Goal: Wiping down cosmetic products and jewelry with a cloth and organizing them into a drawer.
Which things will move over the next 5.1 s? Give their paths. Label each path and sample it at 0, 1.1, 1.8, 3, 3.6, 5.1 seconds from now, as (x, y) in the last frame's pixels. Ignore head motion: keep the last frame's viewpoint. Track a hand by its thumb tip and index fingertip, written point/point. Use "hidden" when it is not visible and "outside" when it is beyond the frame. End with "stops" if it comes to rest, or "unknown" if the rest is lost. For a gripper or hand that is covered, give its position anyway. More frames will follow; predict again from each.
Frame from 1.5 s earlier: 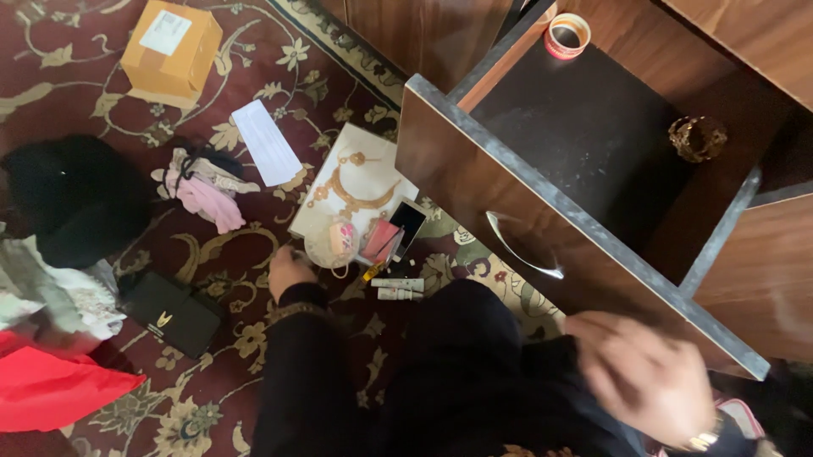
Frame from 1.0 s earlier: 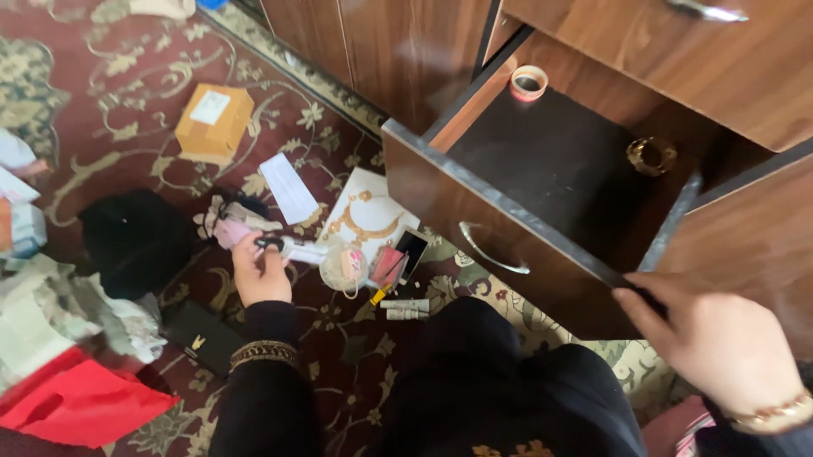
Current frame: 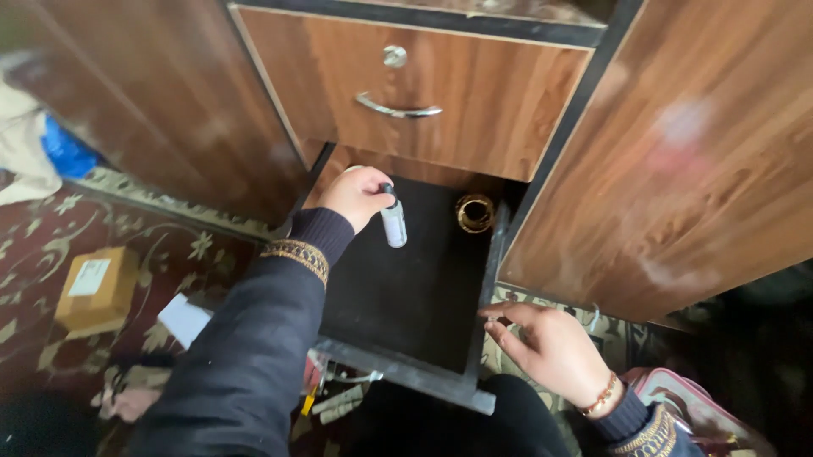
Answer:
small clear spray bottle with black cap: (393, 218) (550, 195) (567, 61) (456, 105) (450, 115) hidden
wooden drawer with lock and metal handle: (406, 95) (395, 106) (355, 220) (381, 259) (428, 183) (428, 183)
wooden drawer with metal handle, no lock: (362, 366) (362, 366) (362, 366) (362, 366) (362, 366) (344, 355)
small white wiping cloth: hidden (566, 290) (605, 155) hidden (563, 202) hidden
left hand: (389, 198)/(392, 191) (401, 157)/(392, 123) (338, 237)/(339, 248) (335, 185)/(348, 175) (327, 217)/(281, 180) (261, 429)/(252, 410)
right hand: (490, 326)/(481, 319) (572, 227)/(562, 191) (562, 113)/(533, 71) (442, 108)/(473, 91) (492, 147)/(480, 104) (396, 389)/(375, 342)

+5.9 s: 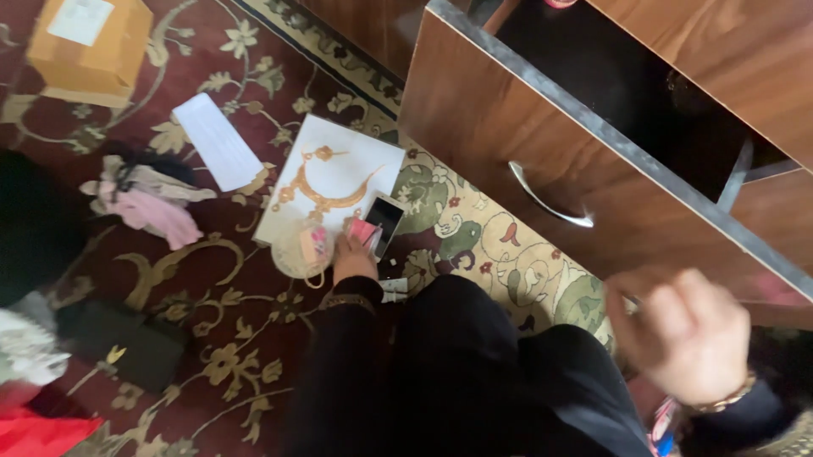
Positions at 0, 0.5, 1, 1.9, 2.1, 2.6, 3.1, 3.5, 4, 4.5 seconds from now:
wooden drawer with lock and metal handle: (724, 57) (724, 57) (724, 57) (724, 57) (724, 57) (724, 57) (724, 57) (724, 57) (798, 31) outside
wooden drawer with metal handle, no lock: (565, 178) (565, 178) (565, 178) (565, 178) (565, 178) (565, 178) (570, 177) (592, 197) (592, 197) hidden
pink makeup case: (363, 234) (374, 240) (430, 280) (481, 299) (485, 297) (491, 322) (427, 331) (587, 245) hidden outside
thin black makeup brush: (367, 246) (369, 236) (443, 274) (480, 285) (484, 282) (481, 316) (418, 340) (586, 245) hidden outside
small yellow cosmetic tube: (352, 280) (352, 280) (352, 280) (360, 269) (362, 266) hidden hidden hidden hidden hidden
small white wiping cloth: hidden hidden (477, 331) (529, 348) (533, 350) (543, 409) (680, 389) outside outside outside
left hand: (368, 251)/(351, 234) (373, 240)/(353, 225) (448, 286)/(427, 271) (354, 279)/(348, 276) (362, 277)/(362, 270) (527, 330)/(503, 315) (435, 317)/(428, 314) (612, 231)/(573, 196) unknown
right hand: (615, 280)/(625, 286) (522, 294)/(515, 280) (429, 308)/(438, 280) (490, 317)/(496, 306) (491, 316)/(497, 306) (487, 373)/(494, 340) (750, 292)/(788, 256) outside outside outside

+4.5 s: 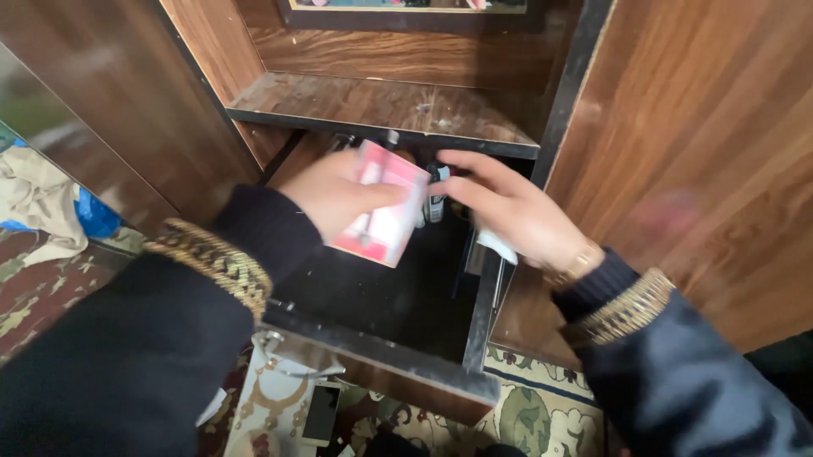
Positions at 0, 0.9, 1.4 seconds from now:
pink makeup case: (381, 203) (359, 246) (345, 262)
thin black makeup brush: (377, 190) (321, 162) hidden
small white wiping cloth: (497, 246) (406, 248) (384, 250)
left hand: (412, 197)/(403, 183) (323, 187)/(322, 193) (329, 232)/(339, 218)
right hand: (450, 185)/(435, 183) (380, 249)/(379, 233) (340, 231)/(330, 213)

